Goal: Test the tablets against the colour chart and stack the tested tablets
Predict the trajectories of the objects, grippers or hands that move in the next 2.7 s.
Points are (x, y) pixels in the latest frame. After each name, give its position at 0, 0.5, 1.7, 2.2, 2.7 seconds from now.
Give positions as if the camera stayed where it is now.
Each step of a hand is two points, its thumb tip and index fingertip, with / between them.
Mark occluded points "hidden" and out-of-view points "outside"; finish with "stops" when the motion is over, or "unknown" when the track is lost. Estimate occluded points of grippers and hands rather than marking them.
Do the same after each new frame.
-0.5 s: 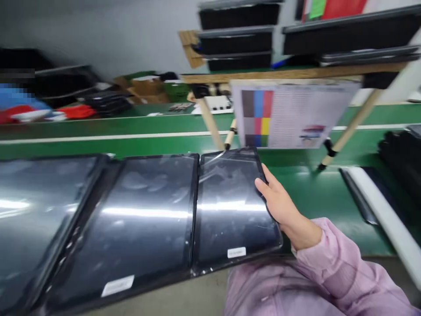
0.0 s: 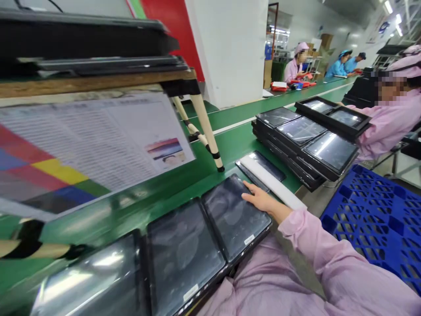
black tablet in clear film: (92, 283) (93, 306) stops
right hand: (238, 195)/(241, 180) (238, 196)/(242, 182) (238, 189)/(238, 181) (246, 221)/(241, 219) (267, 195)/(268, 182)

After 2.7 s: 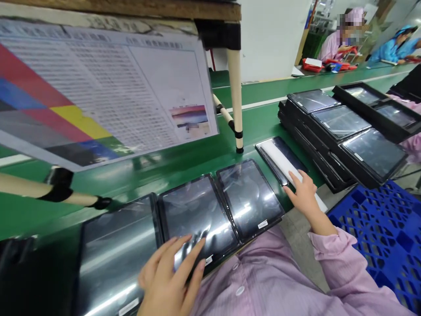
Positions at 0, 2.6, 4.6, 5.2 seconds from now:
white foam strip: (291, 176) (291, 176) (293, 172) (236, 189)
black tray loaded with three tablets: (341, 122) (343, 115) (336, 114) hidden
left hand: (194, 265)/(206, 240) (298, 87)/(292, 95) (279, 165)/(287, 163) (188, 294)/(195, 273)
right hand: (285, 187)/(288, 173) (387, 160)/(391, 163) (293, 182)/(293, 169) (270, 195)/(257, 184)

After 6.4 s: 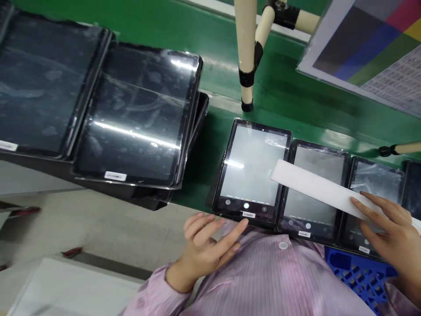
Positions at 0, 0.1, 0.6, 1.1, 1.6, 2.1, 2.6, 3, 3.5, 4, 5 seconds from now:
white foam strip: (342, 198) (344, 198) (381, 231) (388, 237) (404, 254) outside outside stops
black tablet in clear film: (253, 171) (253, 171) (253, 171) (253, 171) (253, 171) (253, 171) (253, 171) (253, 171) (255, 172) (258, 174) (412, 193)
left hand: (236, 242)/(248, 222) (243, 242)/(256, 225) (300, 243)/(306, 231) (343, 252)/(350, 243) (357, 260)/(367, 254) (317, 246)/(326, 241) (309, 246)/(319, 232) (252, 231)/(263, 220) (231, 194)/(223, 170) (239, 171)/(241, 172) (334, 268)/(300, 260)
right hand: (361, 215)/(355, 199) (359, 214)/(354, 197) (393, 254)/(390, 238) (396, 263)/(401, 245) (406, 283)/(412, 264) (412, 253)/outside (379, 229)/(380, 212) (382, 236)/(383, 216) (404, 233)/(409, 221) (351, 221)/(343, 202) unknown

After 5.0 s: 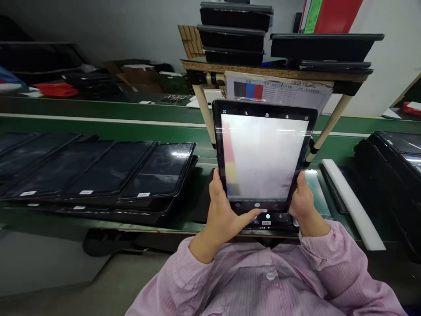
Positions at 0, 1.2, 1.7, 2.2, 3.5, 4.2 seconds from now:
black tablet in clear film: (262, 158) (250, 169) (222, 194) (209, 200) stops
black tablet in clear film: (268, 219) (268, 219) (268, 219) (267, 196) (262, 153) (261, 154)
left hand: (260, 208)/(213, 169) (215, 187)/(208, 172) (203, 190)/(201, 185) (246, 234)/(248, 240) (256, 204)/(216, 168) (254, 201)/(218, 171)
right hand: (301, 168)/(274, 169) (293, 159)/(288, 126) (286, 161)/(279, 155) (275, 159)/(276, 168) (304, 148)/(276, 148) (304, 150)/(273, 153)

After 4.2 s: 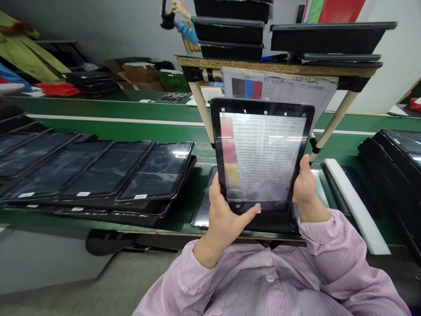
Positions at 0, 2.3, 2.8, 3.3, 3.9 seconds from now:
black tablet in clear film: (260, 156) (266, 228) stops
black tablet in clear film: (319, 193) hidden hidden (272, 165) (267, 160)

